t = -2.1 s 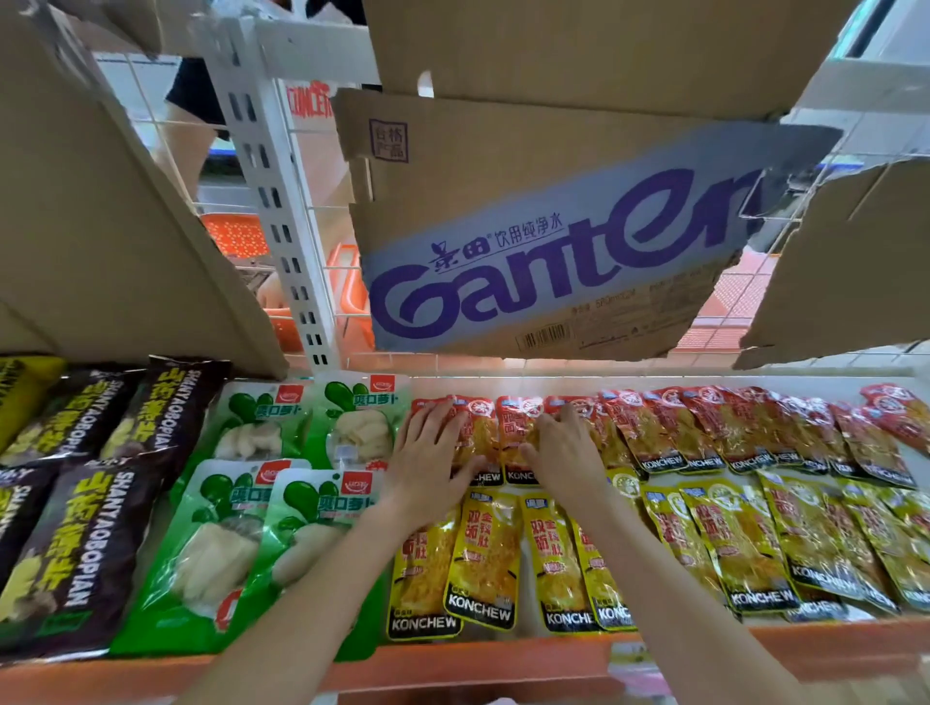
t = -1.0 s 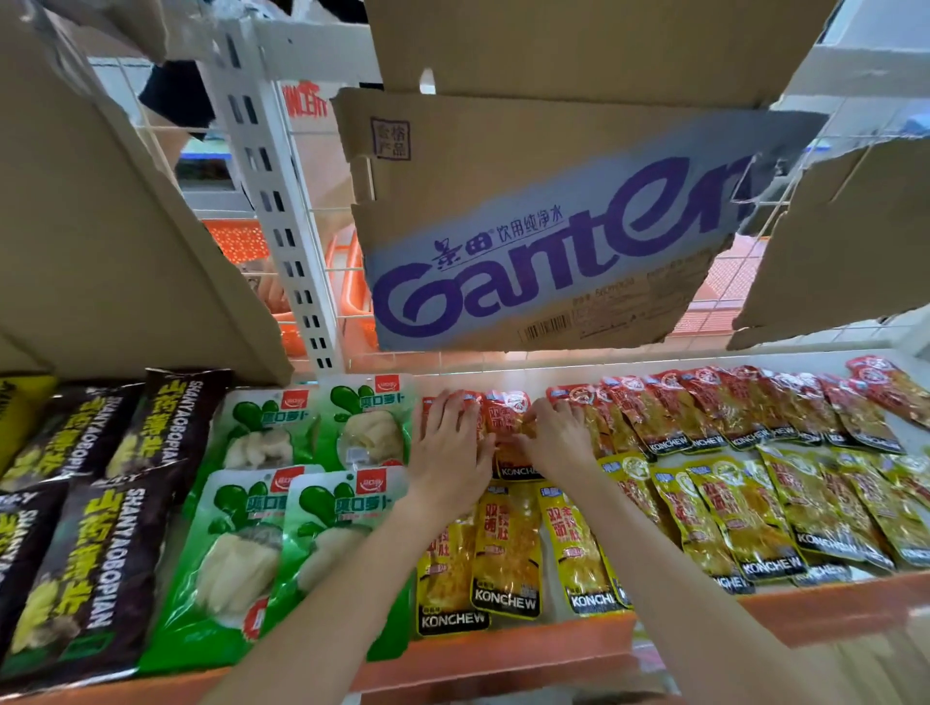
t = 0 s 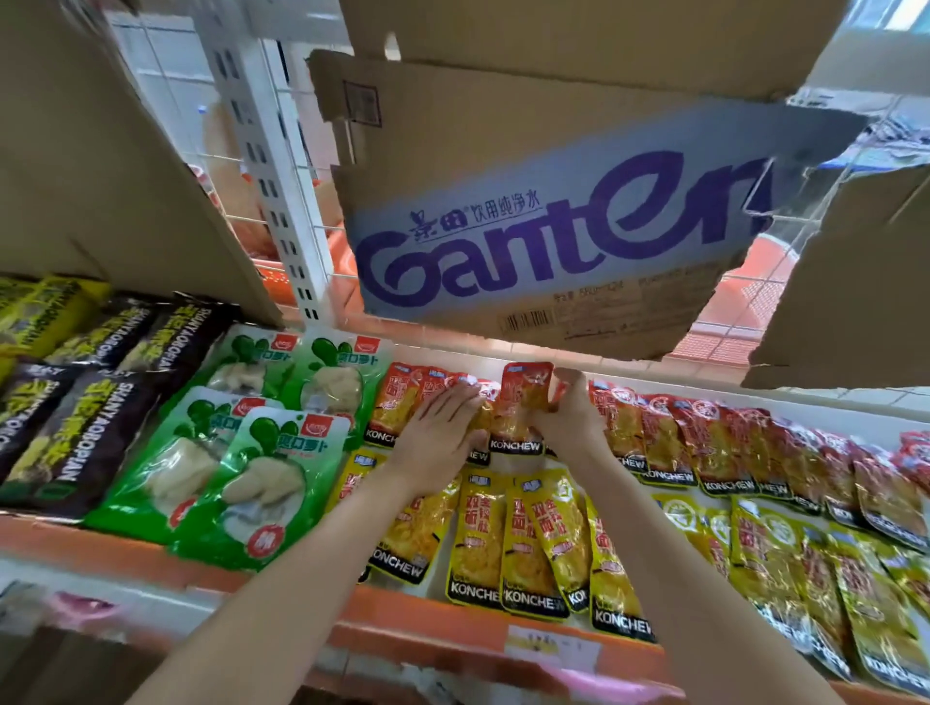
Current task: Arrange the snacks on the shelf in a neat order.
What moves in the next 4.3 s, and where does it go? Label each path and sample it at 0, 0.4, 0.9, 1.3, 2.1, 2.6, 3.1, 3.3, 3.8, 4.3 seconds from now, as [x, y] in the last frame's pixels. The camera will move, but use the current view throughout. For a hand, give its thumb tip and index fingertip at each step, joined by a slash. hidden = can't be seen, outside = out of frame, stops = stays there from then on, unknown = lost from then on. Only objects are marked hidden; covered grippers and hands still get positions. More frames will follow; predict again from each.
red Konchew snack packet: [520, 407] [504, 422] stops
red Konchew snack packet: hidden [572, 404] [568, 412] [558, 428] [540, 424] [549, 425] stops
red Konchew snack packet: hidden hidden hidden hidden [605, 409] [613, 427] [619, 417] [588, 432] [589, 441] [598, 440]
left hand: [483, 422]/[483, 386] [476, 422]/[485, 394] [489, 434]/[489, 394] [489, 435]/[490, 394] [489, 434]/[489, 395] [509, 413]/[508, 377] [557, 438]/[551, 392] [555, 438]/[549, 394] [553, 437]/[548, 394] [598, 459]/[598, 409]
right hand: [530, 414]/[553, 379] [509, 422]/[534, 388] [558, 432]/[573, 413] [553, 435]/[592, 401] [553, 426]/[569, 430] [620, 425]/[652, 417] [615, 411]/[617, 428] [579, 435]/[593, 448] [644, 431]/[686, 427] [642, 440]/[687, 417]

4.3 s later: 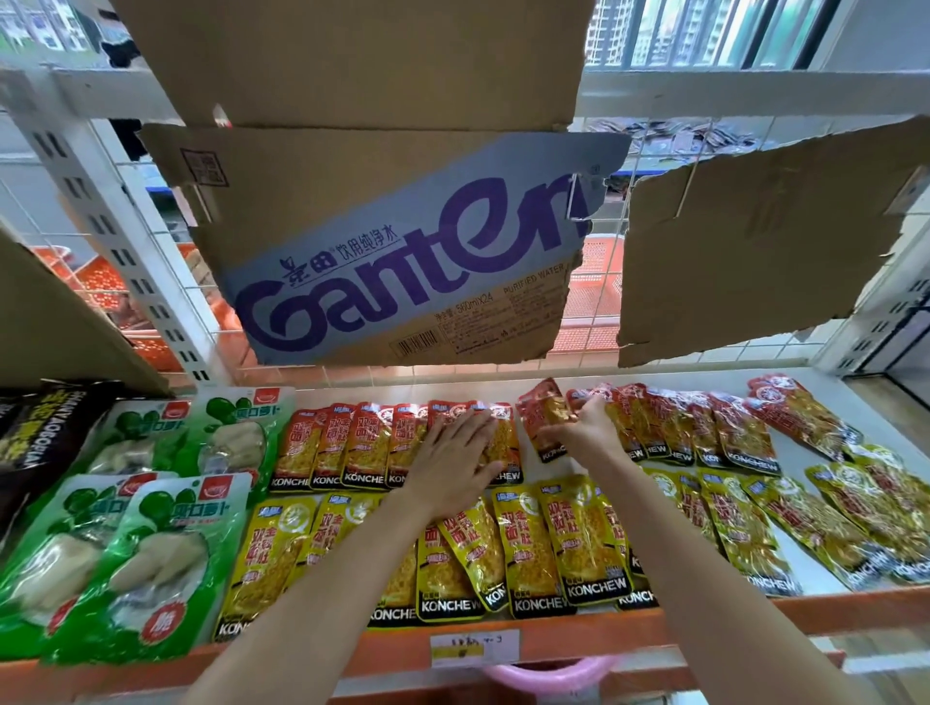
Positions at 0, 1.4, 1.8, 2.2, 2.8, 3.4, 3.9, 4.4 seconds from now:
red Konchew snack packet: [545, 419] [531, 436] hidden hidden hidden hidden [522, 440] [522, 440]
red Konchew snack packet: [589, 398] [564, 434] stops
red Konchew snack packet: hidden [625, 408] [620, 413] [623, 422] [619, 423] [601, 439] [609, 436] hidden
red Konchew snack packet: hidden hidden hidden hidden hidden hidden [670, 430] [676, 404]
left hand: [501, 458]/[496, 412] [535, 453]/[520, 402] [532, 452]/[517, 402] [532, 452]/[518, 402] [574, 450]/[552, 400] [569, 437]/[551, 400] [617, 450]/[590, 397] [617, 447]/[589, 396]
right hand: [538, 432]/[575, 403] [557, 434]/[578, 411] [605, 417]/[652, 390] [608, 439]/[637, 428] [614, 434]/[640, 420] [631, 426]/[652, 396] [646, 442]/[669, 397] [649, 402]/[650, 404]

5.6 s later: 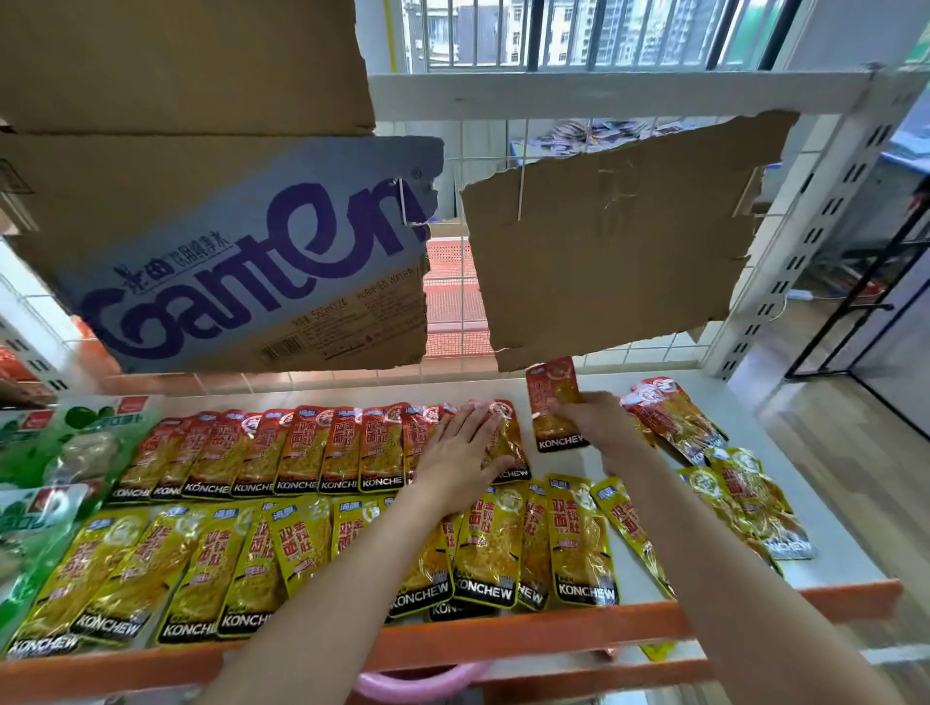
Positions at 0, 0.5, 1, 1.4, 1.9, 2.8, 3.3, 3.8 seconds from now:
red Konchew snack packet: [555, 404] [531, 436] stops
red Konchew snack packet: [622, 436] [622, 436] [606, 437] [558, 421] [565, 438] [561, 435] hidden hidden
red Konchew snack packet: [665, 427] [665, 427] [665, 427] [665, 427] [647, 411] [596, 439] [608, 441] [604, 437]
red Konchew snack packet: [677, 413] [677, 413] [677, 413] [677, 413] [677, 413] [677, 413] [670, 420] [659, 433]
left hand: [510, 452]/[497, 405] [512, 441]/[497, 399] [534, 450]/[527, 406] [525, 446]/[525, 405] [564, 432]/[545, 393] [574, 448]/[565, 408] [623, 454]/[594, 404] [610, 438]/[600, 401]
right hand: [546, 409]/[548, 415] [529, 422]/[584, 396] [588, 446]/[636, 405] [557, 420]/[571, 405] [627, 407]/[635, 401] [606, 419]/[626, 424] [662, 428]/[691, 427] [647, 434]/[673, 424]

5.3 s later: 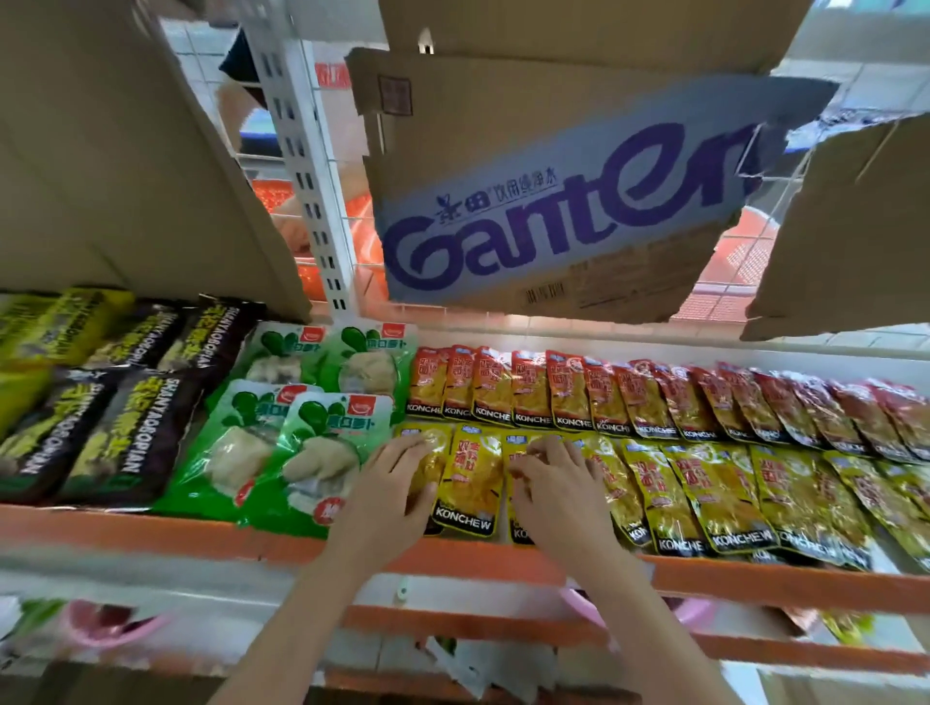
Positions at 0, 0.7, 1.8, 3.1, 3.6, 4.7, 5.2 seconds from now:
yellow Konchew snack packet: [423, 458] [417, 470] [409, 464] [409, 474] stops
yellow Konchew snack packet: [471, 481] [472, 479] [451, 471] [448, 482] [438, 469] [465, 475] [465, 475]
yellow Konchew snack packet: [520, 472] hidden hidden [508, 470] [496, 472] [496, 472] [514, 479]
yellow Konchew snack packet: hidden hidden hidden [587, 509] [587, 509] [587, 509] [563, 488]
left hand: [436, 476]/[434, 437] [439, 481]/[423, 428] [442, 468]/[434, 429] [470, 479]/[473, 424] [467, 471]/[473, 425] [596, 514]/[573, 445] [524, 488]/[515, 434]
right hand: [511, 479]/[508, 468] [454, 485]/[505, 446] [469, 469]/[491, 455] [512, 437]/[528, 449] [538, 437]/[550, 432] [618, 465]/[621, 448] [550, 479]/[584, 455]

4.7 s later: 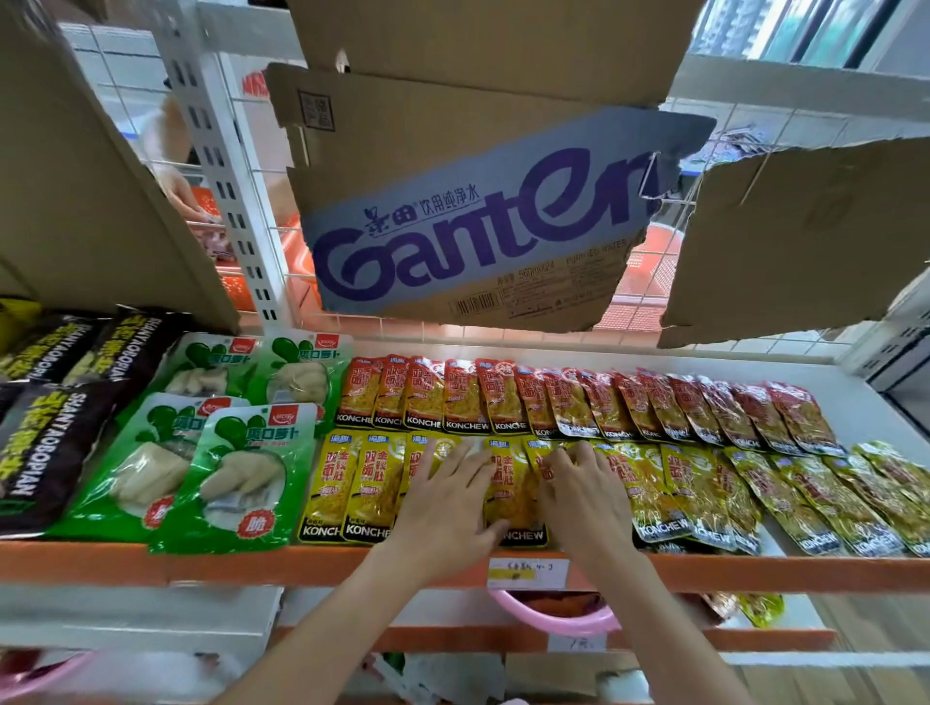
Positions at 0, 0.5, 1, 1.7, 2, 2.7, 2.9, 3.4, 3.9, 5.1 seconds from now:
yellow Konchew snack packet: [421, 465] [435, 482] [430, 479] [423, 475] stops
yellow Konchew snack packet: [511, 490] [485, 490] [460, 486] [479, 488] [479, 488] [467, 484] stops
yellow Konchew snack packet: hidden hidden hidden [544, 465] [546, 463] [510, 488] [510, 490] [521, 492] [530, 490] hidden
yellow Konchew snack packet: hidden hidden hidden hidden hidden hidden hidden [585, 463] [587, 477] [554, 489]
left hand: [517, 513]/[498, 448] [446, 491]/[443, 440] [428, 483]/[440, 443] [487, 486]/[485, 437] [488, 491]/[485, 443] [485, 485]/[485, 438] [481, 482]/[485, 437] [516, 466]/[518, 421] [546, 488]/[536, 437] [505, 481]/[522, 445]
right hand: [539, 466]/[544, 449] [475, 482]/[509, 457] [458, 482]/[463, 454] [545, 493]/[543, 472] [537, 535]/[556, 495] [510, 477]/[531, 449] [500, 489]/[519, 439] [573, 466]/[584, 459] [576, 486]/[585, 452] [565, 469]/[573, 447]

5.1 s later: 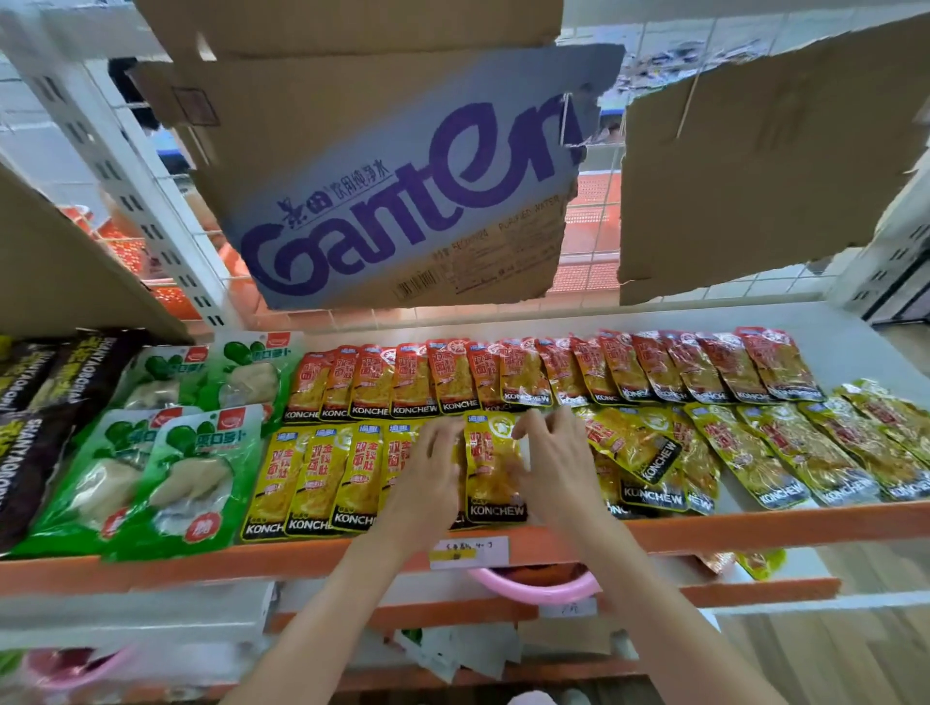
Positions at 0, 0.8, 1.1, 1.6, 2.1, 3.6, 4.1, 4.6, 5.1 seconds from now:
yellow Konchew snack packet: [632, 443] [539, 451] [533, 469] [553, 468] [551, 469] [564, 450] stops
yellow Konchew snack packet: hidden [621, 494] [613, 479] [602, 457] [595, 464] [613, 458] [633, 463] [638, 462] [641, 465]
yellow Konchew snack packet: [745, 455] [745, 455] [745, 455] [745, 455] [745, 455] [745, 455] [745, 455] [724, 416] [717, 406]
left hand: [449, 462]/[466, 424] [505, 459]/[513, 414] [503, 456]/[513, 414] [558, 460]/[545, 409] [557, 464]/[544, 413] [602, 456]/[592, 409] [631, 451]/[598, 401] [649, 466]/[623, 407] [645, 459]/[624, 406]
right hand: [509, 445]/[518, 421] [550, 442]/[586, 462] [552, 442]/[572, 433] [596, 454]/[615, 423] [579, 457]/[615, 416] [615, 458]/[632, 445] [671, 453]/[682, 427] [690, 451]/[688, 430] [672, 464]/[707, 422]

